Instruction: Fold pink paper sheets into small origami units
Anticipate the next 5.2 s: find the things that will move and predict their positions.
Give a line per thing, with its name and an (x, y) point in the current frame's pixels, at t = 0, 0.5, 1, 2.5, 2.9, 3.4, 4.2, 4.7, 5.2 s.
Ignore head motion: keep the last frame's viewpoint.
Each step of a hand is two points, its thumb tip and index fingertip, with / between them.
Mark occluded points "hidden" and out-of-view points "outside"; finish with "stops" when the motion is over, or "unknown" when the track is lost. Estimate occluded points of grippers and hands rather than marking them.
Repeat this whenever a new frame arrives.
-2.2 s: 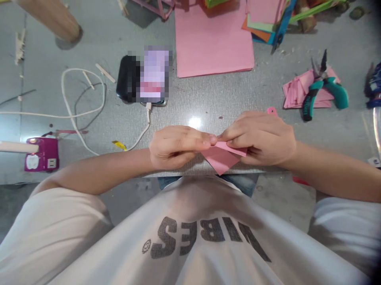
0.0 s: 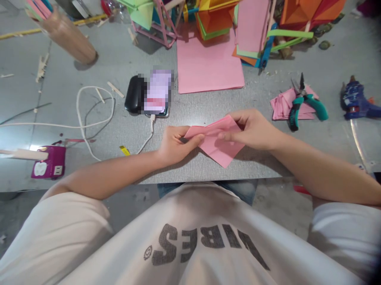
folded pink origami paper: (217, 139) (219, 135) (217, 138) (215, 134) (215, 132) (207, 124) (207, 120) stops
left hand: (206, 135)/(202, 141) (202, 126)/(193, 139) (202, 135)/(203, 130) (193, 130)/(195, 125) (202, 146)/(210, 140) (205, 161)/(212, 142) (205, 162)/(213, 139) stops
right hand: (214, 138)/(218, 136) (217, 129)/(232, 130) (217, 134)/(212, 117) (228, 123)/(237, 124) (222, 125)/(239, 127) (217, 131)/(235, 136) (218, 145)/(227, 138) (216, 136)/(229, 135) (213, 130)/(219, 130)

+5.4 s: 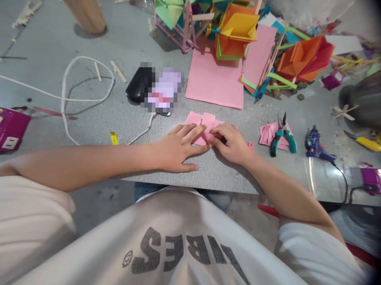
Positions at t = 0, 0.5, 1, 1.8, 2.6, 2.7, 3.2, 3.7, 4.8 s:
left hand: (194, 167)/(209, 148) (197, 168)/(206, 145) (197, 168)/(203, 133) (198, 168)/(205, 135) (198, 170)/(211, 147) (198, 170)/(212, 149) (197, 168)/(213, 161) (197, 168)/(210, 145) (209, 154)/(212, 130)
right hand: (209, 138)/(210, 139) (209, 136)/(209, 141) (209, 135)/(216, 139) (211, 136)/(218, 140) (212, 137)/(218, 139) (213, 137)/(219, 139) (223, 135)/(225, 136) (213, 148)/(216, 143) (212, 143)/(217, 144)

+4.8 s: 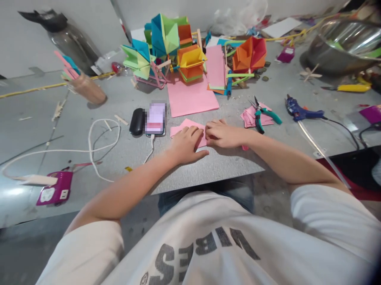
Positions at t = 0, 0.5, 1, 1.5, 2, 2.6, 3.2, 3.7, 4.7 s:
folded pink origami paper: (193, 130) (194, 126) (202, 139) (199, 142) (198, 142) (200, 142) stops
left hand: (207, 152)/(202, 133) (189, 134)/(184, 124) unknown
right hand: (205, 143)/(211, 142) (215, 132)/(212, 107) (203, 138)/(202, 120) (202, 149)/(203, 145) (199, 155)/(205, 148) (196, 156)/(199, 145) (199, 144)/(201, 135) (203, 144)/(197, 122) (199, 138)/(204, 139)

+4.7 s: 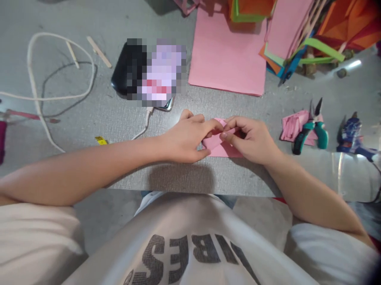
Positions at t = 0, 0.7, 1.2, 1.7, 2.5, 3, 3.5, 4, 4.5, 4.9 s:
folded pink origami paper: (218, 141) (218, 140) (219, 135) (220, 136) (217, 138) (219, 137) (221, 139) (214, 133) stops
left hand: (207, 149)/(219, 133) (216, 146)/(213, 131) (213, 142)/(213, 126) (215, 140)/(212, 129) (214, 146)/(209, 136) (214, 143)/(208, 139) (213, 144)/(209, 134) (214, 143)/(204, 128) (214, 148)/(206, 123) (214, 150)/(201, 124)
right hand: (219, 135)/(224, 137) (218, 135)/(223, 136) (217, 137)/(227, 105) (216, 139)/(232, 99) (223, 133)/(217, 135) (220, 132)/(217, 137) (227, 131)/(227, 114) (221, 134)/(222, 136) (222, 137)/(216, 140) (220, 138)/(213, 140)

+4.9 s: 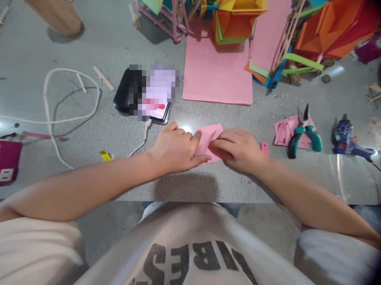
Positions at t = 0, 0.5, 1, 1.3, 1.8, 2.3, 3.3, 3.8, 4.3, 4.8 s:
folded pink origami paper: (208, 142) (213, 154) (212, 154) (212, 154) (212, 154) (212, 155) (210, 155) stops
left hand: (209, 158)/(196, 134) (202, 157)/(201, 161) (204, 161)/(201, 168) (200, 164)/(199, 173) (196, 179)/(205, 178) (197, 185)/(201, 176) (204, 162)/(191, 166) (202, 163)/(196, 162) (198, 152)/(200, 156) (200, 156)/(196, 157)
right hand: (215, 146)/(209, 148) (218, 159)/(211, 160) (209, 181)/(219, 159) (209, 177)/(222, 160) (208, 177)/(219, 158) (207, 176)/(214, 157) (201, 170)/(210, 154) (201, 172)/(216, 158) (203, 173)/(222, 160) (203, 164)/(221, 158)

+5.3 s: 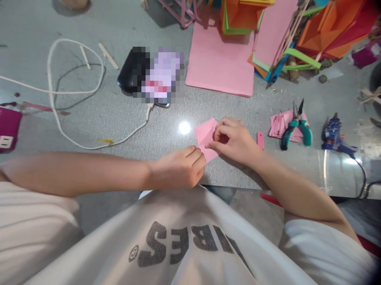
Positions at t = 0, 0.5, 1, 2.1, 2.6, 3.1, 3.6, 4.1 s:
folded pink origami paper: (207, 139) (211, 139) (210, 132) (218, 131) (222, 138) (221, 137) (221, 145) (216, 143)
left hand: (200, 168)/(195, 165) (206, 173)/(197, 163) (201, 146)/(198, 124) (209, 134)/(203, 135) (211, 142)/(210, 140) (206, 133)/(212, 132) (210, 147)/(212, 137) (205, 132)/(206, 135)
right hand: (204, 142)/(218, 143) (224, 119)/(221, 121) (222, 142)/(228, 133) (221, 140)/(220, 140) (218, 138)/(217, 143) (225, 141)/(218, 130) (226, 156)/(222, 149) (213, 159)/(219, 151)

